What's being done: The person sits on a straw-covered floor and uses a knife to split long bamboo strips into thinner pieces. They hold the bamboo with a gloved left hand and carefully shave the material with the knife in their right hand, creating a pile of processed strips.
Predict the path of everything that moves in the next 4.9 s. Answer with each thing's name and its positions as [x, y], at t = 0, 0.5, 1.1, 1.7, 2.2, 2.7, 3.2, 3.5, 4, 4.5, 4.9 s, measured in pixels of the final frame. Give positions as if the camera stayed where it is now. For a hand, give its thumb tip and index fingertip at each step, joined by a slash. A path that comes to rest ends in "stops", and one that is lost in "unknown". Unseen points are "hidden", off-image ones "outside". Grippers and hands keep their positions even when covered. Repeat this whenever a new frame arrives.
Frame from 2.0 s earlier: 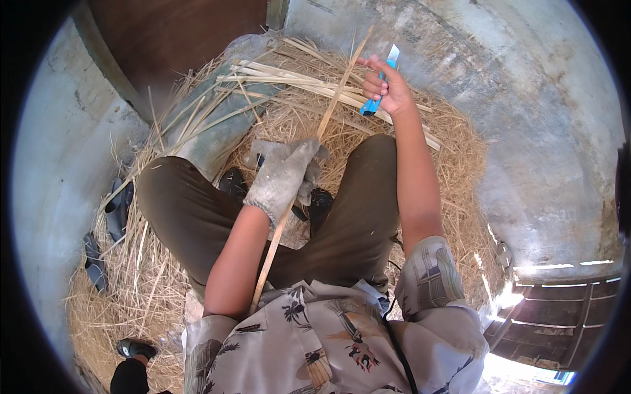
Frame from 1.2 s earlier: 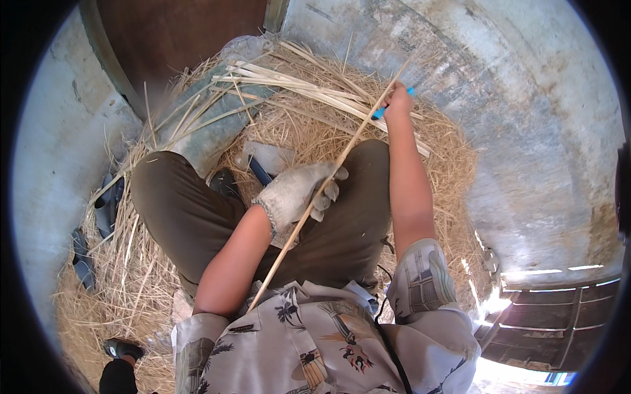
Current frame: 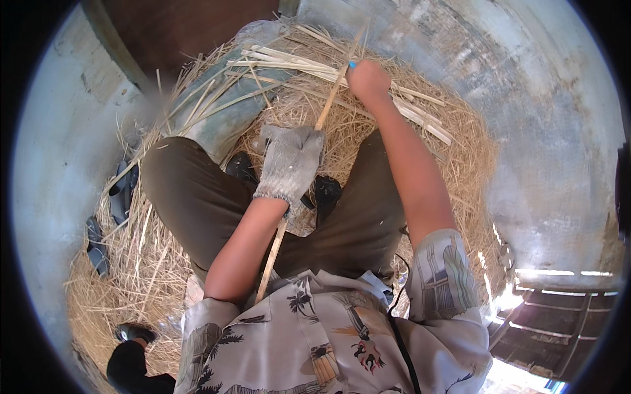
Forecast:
long bamboo strip: [315, 136] [327, 139] [296, 124] [288, 123] [299, 127] [327, 136] [363, 154] [393, 177] [353, 144] [357, 155] [361, 162]
blue utility knife: [358, 68] [384, 63] [323, 86] [315, 85] [336, 71] [377, 56] [420, 90] [418, 85] [415, 74] [410, 75] [413, 85]
left hand: [319, 136]/[314, 148] [327, 146]/[325, 157] [293, 111]/[305, 128] [288, 104]/[297, 129] [302, 112]/[309, 143] [325, 139]/[327, 170] [350, 196]/[345, 191] [367, 216]/[357, 215] [344, 165]/[343, 185] [353, 176]/[344, 192] [354, 189]/[342, 196]
right hand: [352, 69]/[357, 75] [372, 63]/[377, 71] [306, 85]/[321, 91] [304, 83]/[307, 80] [323, 61]/[331, 73] [366, 52]/[370, 56] [415, 87]/[417, 93] [426, 116]/[425, 121] [438, 53]/[414, 50] [427, 54]/[422, 53] [424, 73]/[418, 69]

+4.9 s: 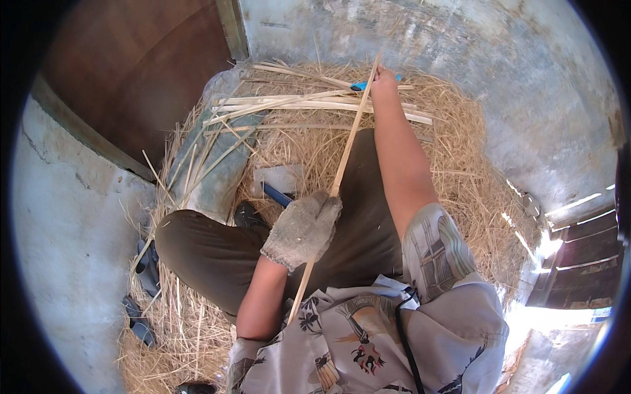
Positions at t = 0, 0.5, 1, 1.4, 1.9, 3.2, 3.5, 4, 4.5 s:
long bamboo strip: [338, 181] [293, 159] [240, 161] [242, 157] [272, 157] [247, 146] [293, 164] [273, 182] [289, 215]
blue utility knife: [376, 83] [365, 82] [262, 131] [263, 127] [303, 80] [268, 108] [327, 61] [328, 40] [365, 78]
left hand: [339, 208]/[332, 217] [295, 173]/[305, 185] [241, 164]/[254, 173] [243, 161]/[258, 172] [276, 171]/[286, 192] [238, 158]/[263, 175] [285, 213]/[300, 234] [275, 296]/[283, 305] [277, 317]/[288, 328]
right hand: [381, 67]/[375, 65] [358, 58]/[359, 73] [247, 133]/[258, 133] [248, 125]/[257, 127] [290, 80]/[291, 77] [249, 99]/[258, 101] [309, 50]/[310, 57] [313, 39]/[314, 35] [352, 71]/[354, 81]

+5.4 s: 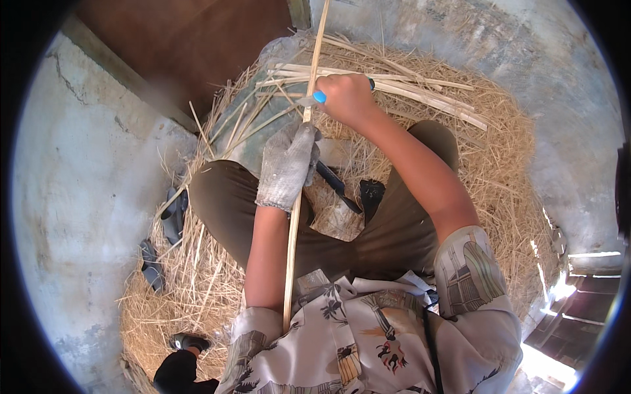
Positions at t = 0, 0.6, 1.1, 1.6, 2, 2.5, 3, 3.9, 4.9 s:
long bamboo strip: [306, 128] [312, 136] [338, 174] [298, 163] [340, 146] [353, 154] [284, 135] [300, 166] [368, 150]
blue utility knife: [331, 95] [350, 69] [399, 63] [356, 73] [392, 59] [419, 60] [307, 104] [343, 73] [411, 44]
left hand: [310, 126]/[316, 142] [319, 136]/[314, 153] [323, 235]/[319, 248] [291, 187]/[308, 202] [344, 157]/[344, 168] [348, 169]/[350, 175] [281, 137]/[288, 144] [290, 198]/[299, 214] [348, 212]/[343, 224]
right hand: [320, 95]/[326, 94] [345, 72]/[345, 75] [390, 62]/[395, 63] [333, 48]/[327, 67] [383, 27]/[372, 32] [422, 30]/[406, 28] [293, 106]/[301, 103] [332, 77]/[336, 79] [384, 36]/[389, 48]

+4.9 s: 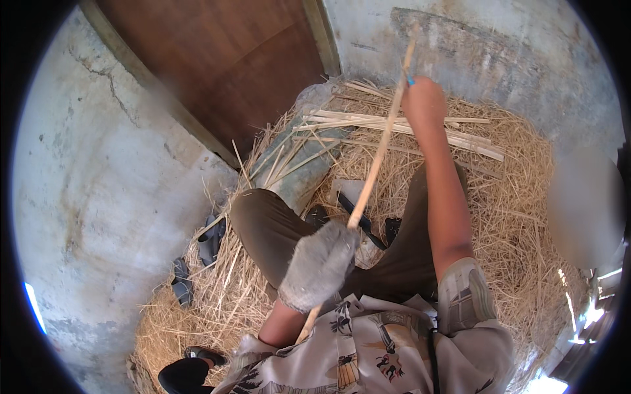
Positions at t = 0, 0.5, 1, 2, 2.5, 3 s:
long bamboo strip: [371, 182] [362, 177] [355, 192] [359, 159] [362, 158] [335, 170]
blue utility knife: [416, 87] [404, 92] [406, 92] [410, 111] [394, 116] [361, 143]
left hand: [352, 233]/[351, 245] [345, 242]/[343, 256] [329, 273]/[325, 282] [356, 161]/[367, 180] [362, 163]/[374, 173] [345, 156]/[351, 168]
right hand: [392, 83]/[398, 93] [388, 85]/[396, 92] [394, 89]/[400, 93] [408, 78]/[390, 89] [378, 97]/[370, 108] [348, 145]/[355, 145]

